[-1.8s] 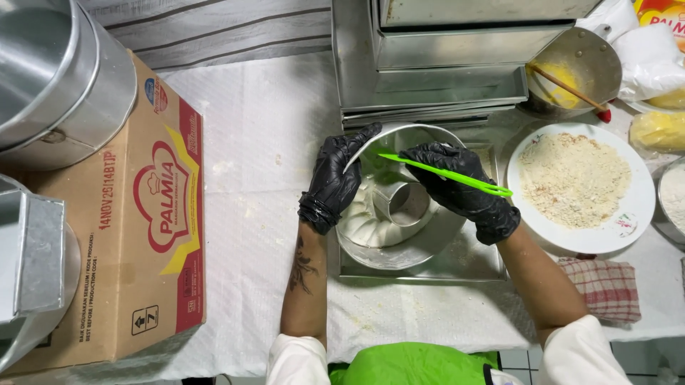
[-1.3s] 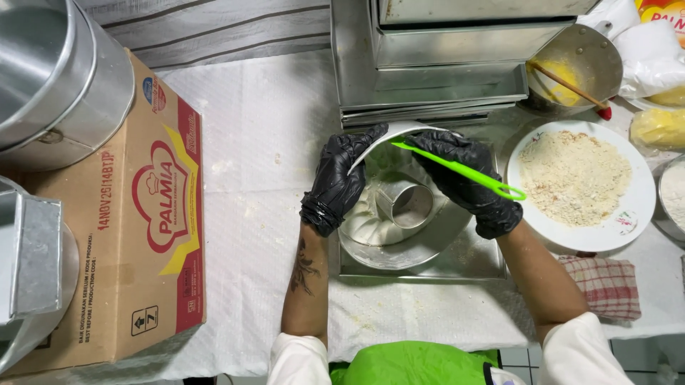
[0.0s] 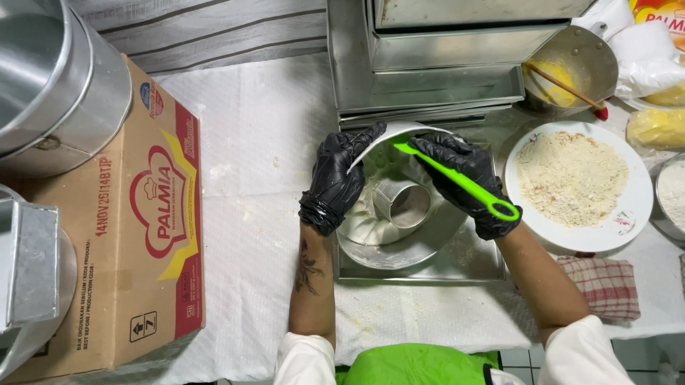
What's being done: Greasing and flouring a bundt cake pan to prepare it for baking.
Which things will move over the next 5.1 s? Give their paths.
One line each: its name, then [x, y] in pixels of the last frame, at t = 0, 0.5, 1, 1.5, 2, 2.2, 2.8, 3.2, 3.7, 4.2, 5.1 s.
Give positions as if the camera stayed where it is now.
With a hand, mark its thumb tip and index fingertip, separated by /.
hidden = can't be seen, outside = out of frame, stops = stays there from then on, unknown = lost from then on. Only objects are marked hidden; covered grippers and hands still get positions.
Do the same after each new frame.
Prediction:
green plastic spatula: [455, 176] [466, 169] [446, 173] [443, 179] [455, 174] [447, 178] [463, 176] [450, 182] [452, 180] [468, 182] [457, 162]
left hand: [364, 162]/[375, 144] [357, 159]/[369, 132] [368, 157]/[375, 141] [369, 161]/[377, 145] [370, 160]/[381, 143] [362, 160]/[376, 138] [364, 157]/[378, 127] [381, 162]/[381, 138] [368, 160]/[380, 132] [361, 156]/[382, 122] [372, 158]/[364, 133]
right hand: [415, 174]/[407, 159] [419, 176]/[418, 162] [406, 156]/[402, 140] [401, 178]/[398, 169] [409, 168]/[402, 153] [406, 178]/[400, 168] [420, 178]/[412, 167] [414, 171]/[403, 158] [408, 177]/[401, 159] [417, 173]/[411, 159] [435, 151]/[431, 131]

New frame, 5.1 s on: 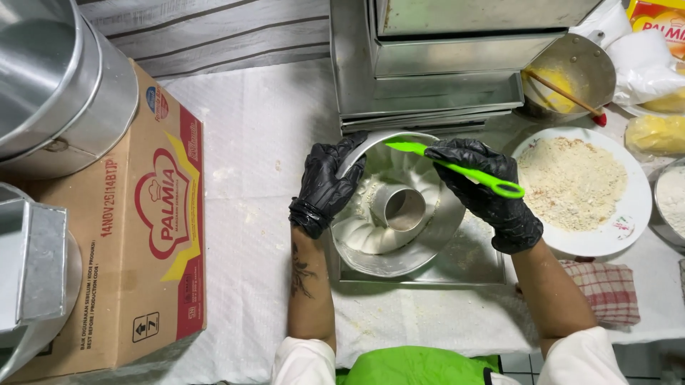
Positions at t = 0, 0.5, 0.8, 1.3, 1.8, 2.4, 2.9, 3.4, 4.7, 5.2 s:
metal bundt pan: [399, 203] [398, 201] [397, 199] [398, 198] [396, 198] [398, 191] [395, 194] [395, 192] stops
green plastic spatula: [455, 167] [456, 168] [462, 167] [459, 173] [444, 176] [478, 131] [456, 165] [463, 171] [445, 181] [446, 186]
left hand: [372, 163]/[364, 138] [372, 157]/[365, 144] [370, 156]/[366, 141] [370, 158]/[369, 139] [364, 166]/[365, 141] [362, 162]/[356, 132] [357, 162]/[366, 139] [357, 162]/[373, 137] [354, 163]/[369, 132] [349, 163]/[366, 130]
right hand: [434, 156]/[430, 137] [432, 176]/[428, 157] [436, 172]/[432, 153] [438, 166]/[434, 147] [437, 156]/[431, 138] [447, 145]/[445, 127] [414, 174]/[408, 156] [431, 180]/[425, 161] [428, 165]/[416, 146] [433, 160]/[423, 141]

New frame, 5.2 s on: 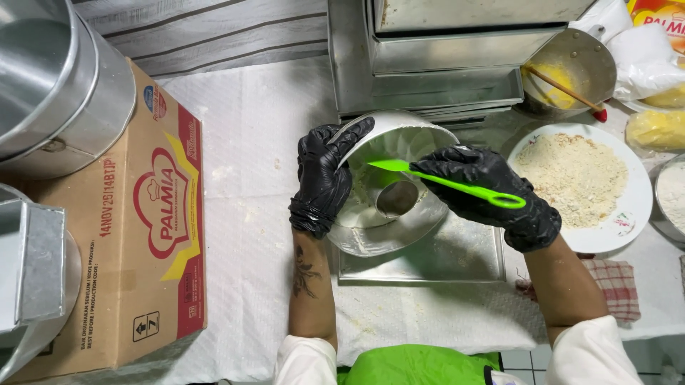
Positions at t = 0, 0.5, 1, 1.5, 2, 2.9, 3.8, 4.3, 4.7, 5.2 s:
metal bundt pan: [392, 186] [397, 204] [395, 189] [394, 188] [393, 187] [398, 212] [393, 196] [393, 194] [394, 195] [389, 188]
green plastic spatula: [446, 183] [453, 154] [449, 175] [456, 169] [464, 163] [469, 148] [446, 184] [445, 179] [449, 187] [448, 180]
left hand: [350, 160]/[366, 127] [364, 159]/[363, 139] [356, 162]/[366, 134] [353, 161]/[367, 134] [353, 161]/[362, 133] [372, 165]/[367, 133] [359, 165]/[379, 134] [358, 161]/[381, 131] [360, 163]/[377, 130] [348, 161]/[370, 129]
right hand: [434, 157]/[424, 138] [432, 155]/[424, 135] [416, 173]/[411, 158] [420, 170]/[415, 154] [428, 171]/[422, 153] [436, 155]/[425, 143] [420, 169]/[405, 158] [421, 171]/[414, 156] [422, 177]/[417, 163] [422, 178]/[418, 163]

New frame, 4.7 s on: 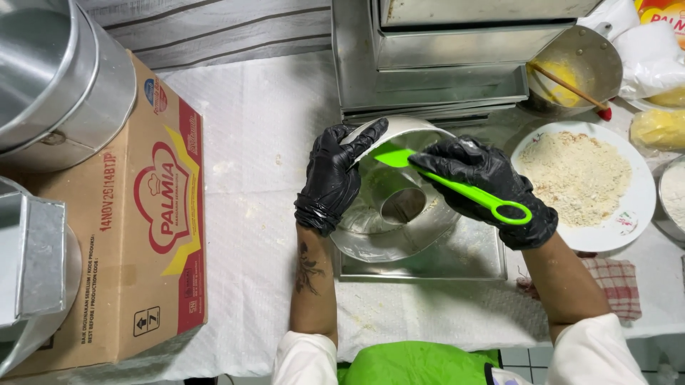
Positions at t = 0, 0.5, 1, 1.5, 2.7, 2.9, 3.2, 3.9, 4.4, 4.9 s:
metal bundt pan: [397, 192] [392, 186] [394, 184] [395, 177] [399, 195] [398, 193] [396, 192] [392, 194] [392, 193] [391, 185]
green plastic spatula: [453, 185] [452, 178] [455, 170] [485, 148] [447, 175] [434, 183] [439, 178] [463, 168] [459, 161] [470, 140]
left hand: [363, 160]/[381, 127] [351, 158]/[374, 125] [351, 159]/[374, 125] [350, 155]/[369, 115] [363, 165]/[372, 128] [364, 156]/[368, 127] [364, 155]/[370, 127] [352, 157]/[359, 129] [350, 160]/[358, 131] [346, 154]/[353, 122]
right hand: [426, 175]/[421, 161] [425, 176]/[422, 161] [425, 156]/[420, 136] [459, 128]/[453, 109] [427, 141]/[424, 126] [422, 146]/[420, 131] [423, 145]/[422, 132] [442, 155]/[443, 144] [436, 160]/[439, 151] [430, 156]/[433, 146]

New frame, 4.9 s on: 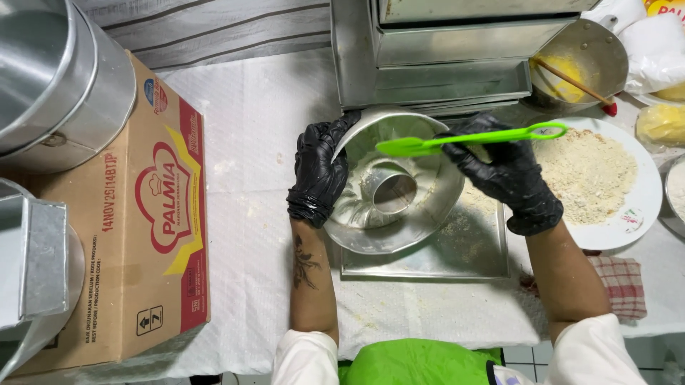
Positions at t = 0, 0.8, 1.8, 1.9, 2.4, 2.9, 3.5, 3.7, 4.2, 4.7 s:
metal bundt pan: [392, 184] [401, 197] [397, 192] [398, 191] [397, 192] [394, 193] [398, 192] [398, 203] [400, 201] [396, 197]
green plastic spatula: [471, 138] [464, 148] [452, 159] [457, 158] [457, 159] [457, 150] [469, 118] [460, 139] [453, 174] [445, 174]
left hand: [346, 154]/[352, 122] [361, 160]/[372, 139] [361, 152]/[379, 123] [363, 152]/[380, 123] [363, 154]/[376, 122] [359, 152]/[378, 124] [362, 159]/[370, 127] [370, 162]/[375, 136] [359, 167]/[373, 140] [354, 163]/[377, 127]
right hand: [431, 155]/[434, 145] [436, 158]/[431, 142] [426, 149]/[426, 138] [424, 147]/[425, 135] [424, 149]/[425, 136] [426, 147]/[427, 134] [442, 131]/[445, 115] [431, 137]/[435, 120] [431, 157]/[434, 139] [422, 152]/[426, 135]

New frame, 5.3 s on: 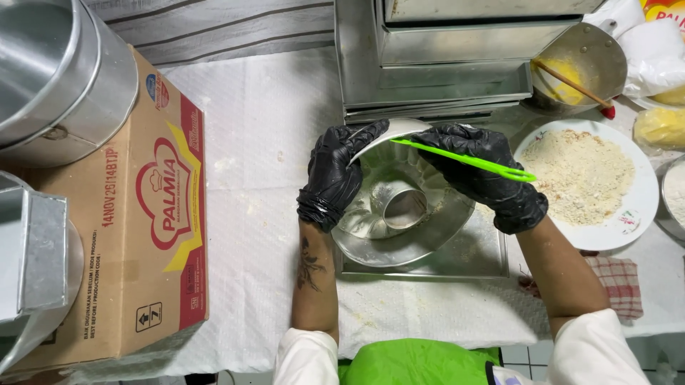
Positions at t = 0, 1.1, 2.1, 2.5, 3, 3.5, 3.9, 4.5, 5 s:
metal bundt pan: [402, 196] [397, 193] [397, 183] [408, 194] [405, 190] [402, 189] [402, 186] [401, 182] [397, 166]
green plastic spatula: [462, 158] [457, 175] [496, 151] [466, 172] [453, 185] [456, 173] [459, 164] [464, 160] [518, 172]
left hand: [359, 165]/[378, 136] [353, 162]/[364, 134] [347, 158]/[359, 125] [373, 159]/[383, 132] [357, 166]/[381, 121] [386, 151]/[384, 120] [386, 144]/[379, 118] [373, 142]/[370, 115] [389, 164]/[376, 125]
right hand: [428, 148]/[434, 129] [430, 153]/[438, 133] [444, 156]/[450, 134] [444, 136]/[442, 116] [430, 150]/[427, 130] [428, 149]/[425, 130] [428, 148]/[425, 130] [429, 147]/[425, 131] [483, 193]/[488, 203]

